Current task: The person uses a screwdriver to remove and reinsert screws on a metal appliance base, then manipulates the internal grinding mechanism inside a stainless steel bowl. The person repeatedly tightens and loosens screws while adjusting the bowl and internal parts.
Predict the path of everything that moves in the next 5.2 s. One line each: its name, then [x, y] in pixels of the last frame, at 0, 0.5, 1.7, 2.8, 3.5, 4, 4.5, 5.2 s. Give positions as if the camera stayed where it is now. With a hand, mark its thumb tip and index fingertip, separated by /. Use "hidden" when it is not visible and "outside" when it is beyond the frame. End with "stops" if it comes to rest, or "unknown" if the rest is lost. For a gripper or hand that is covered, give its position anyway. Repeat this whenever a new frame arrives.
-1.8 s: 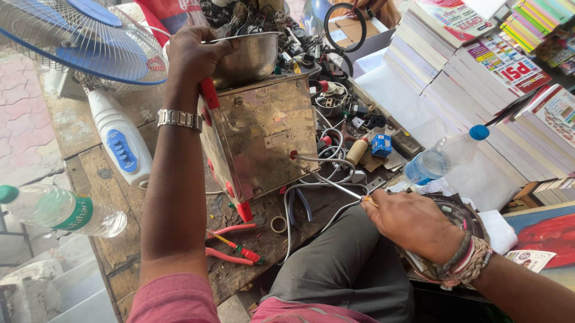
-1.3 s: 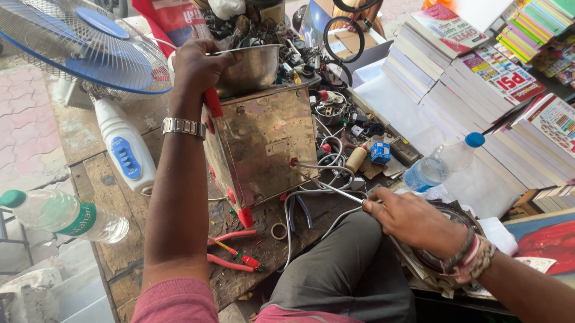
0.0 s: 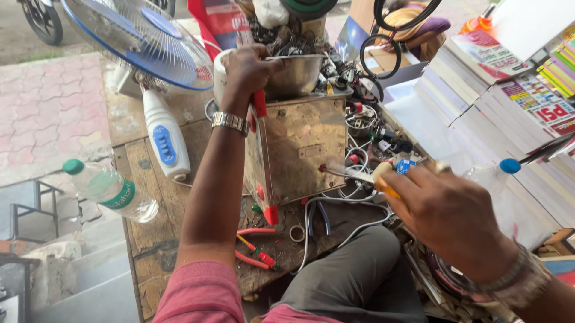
orange-handled screwdriver: [373, 180] [337, 130] [319, 131] [322, 128] [330, 143] [339, 177] [315, 189] [330, 157]
right hand: [387, 197]/[388, 180] [359, 151]/[348, 133] [345, 149]/[337, 128] [335, 142]/[349, 135] [338, 163]/[358, 152] [337, 193]/[342, 168] [300, 192]/[306, 168] [340, 180]/[350, 165]

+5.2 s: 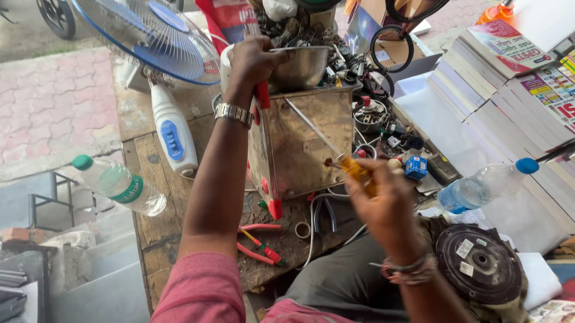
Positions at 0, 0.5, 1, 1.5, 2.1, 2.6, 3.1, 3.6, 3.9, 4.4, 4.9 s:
orange-handled screwdriver: [337, 154] [345, 142] [335, 137] [314, 154] [315, 154] [309, 154] [305, 141] [324, 187] [331, 230] [353, 216] [347, 214]
metal grinder appliance with steel bowl: [304, 124] [303, 124] [302, 125] [303, 126] [303, 126] [303, 124] [302, 120] [303, 132] [311, 146] [314, 157] [297, 127]
left hand: [289, 54]/[276, 59] [288, 55]/[276, 60] [292, 53]/[279, 59] [293, 55]/[278, 62] [293, 56]/[280, 61] [292, 54]/[280, 60] [289, 52]/[275, 57] [292, 67]/[277, 65] [304, 104]/[293, 102] [317, 153]/[305, 157] [311, 126]/[297, 131]
right hand: [346, 178]/[357, 163] [361, 166]/[394, 152] [348, 162]/[368, 154] [317, 204]/[322, 205] [317, 205]/[317, 205] [310, 185]/[296, 180] [302, 173]/[299, 165] [329, 230]/[328, 199] [337, 263]/[347, 242] [344, 232]/[342, 225] [347, 230]/[349, 216]

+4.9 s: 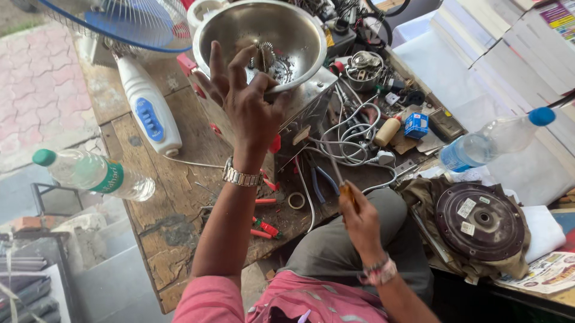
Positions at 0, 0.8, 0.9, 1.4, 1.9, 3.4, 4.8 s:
orange-handled screwdriver: [341, 179] [335, 184] [335, 184] [333, 180] [332, 181] [329, 180] [375, 165]
left hand: [289, 87]/[274, 95] [290, 86]/[279, 91] [289, 85]/[279, 91] [289, 85]/[279, 89] [287, 87]/[278, 89] [286, 90]/[281, 89] [280, 96]/[282, 91]
right hand: [341, 196]/[343, 182] [340, 210]/[350, 192] [341, 210]/[350, 192] [342, 206]/[348, 191] [341, 206]/[348, 191] [337, 200]/[342, 193] [391, 178]/[414, 163]

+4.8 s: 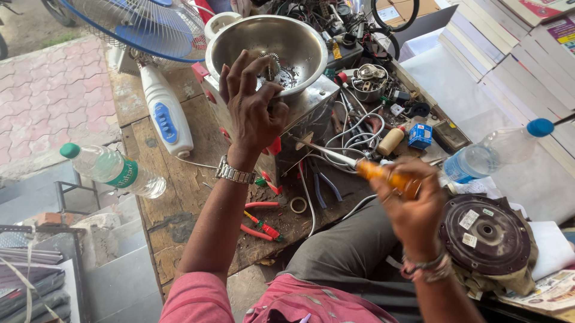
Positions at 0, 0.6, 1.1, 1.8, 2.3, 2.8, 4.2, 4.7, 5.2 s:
orange-handled screwdriver: [361, 167] [314, 71] [288, 66] [287, 59] [291, 59] [293, 63] [252, 18] [330, 130] [324, 186]
metal grinder appliance with steel bowl: [276, 100] [272, 99] [268, 95] [268, 94] [267, 92] [266, 90] [266, 87] [269, 91] [277, 96]
left hand: [276, 101]/[279, 97] [272, 102]/[276, 94] [272, 100]/[276, 93] [272, 96]/[276, 91] [268, 98]/[275, 92] [268, 100]/[275, 92] [265, 97]/[271, 92] [264, 98]/[273, 92] [268, 96]/[276, 94]
right hand: [376, 180]/[397, 166] [304, 80]/[316, 26] [285, 74]/[272, 25] [284, 67]/[272, 19] [291, 68]/[276, 25] [292, 69]/[278, 30] [223, 2]/[225, 9] [348, 148]/[350, 126] [336, 216]/[343, 195]

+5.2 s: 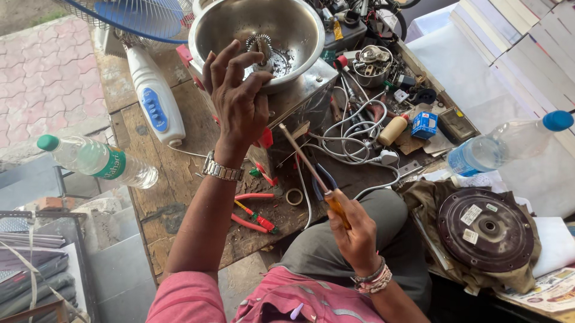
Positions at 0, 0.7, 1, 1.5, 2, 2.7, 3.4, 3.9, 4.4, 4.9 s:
right hand: [331, 214]/[340, 192] [328, 213]/[337, 193] [325, 216]/[332, 195] [322, 213]/[328, 191] [322, 208]/[327, 185] [323, 212]/[330, 193] stops

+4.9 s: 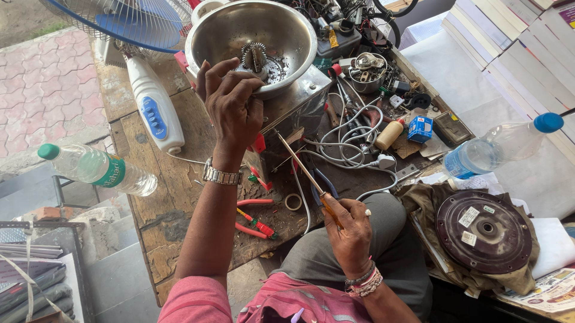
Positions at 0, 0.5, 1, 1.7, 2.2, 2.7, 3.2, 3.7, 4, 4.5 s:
orange-handled screwdriver: [315, 184] [318, 182] [317, 180] [305, 185] [303, 184] [304, 180] [303, 183] [309, 180] [331, 125] [312, 189]
right hand: [322, 211]/[328, 195] [324, 203]/[329, 188] [328, 201]/[333, 192] [325, 201]/[315, 203] [322, 199]/[307, 203] [323, 197]/[315, 200] [322, 198]/[308, 204] [315, 202]/[320, 191] [351, 155]/[322, 158] [328, 212]/[319, 206]

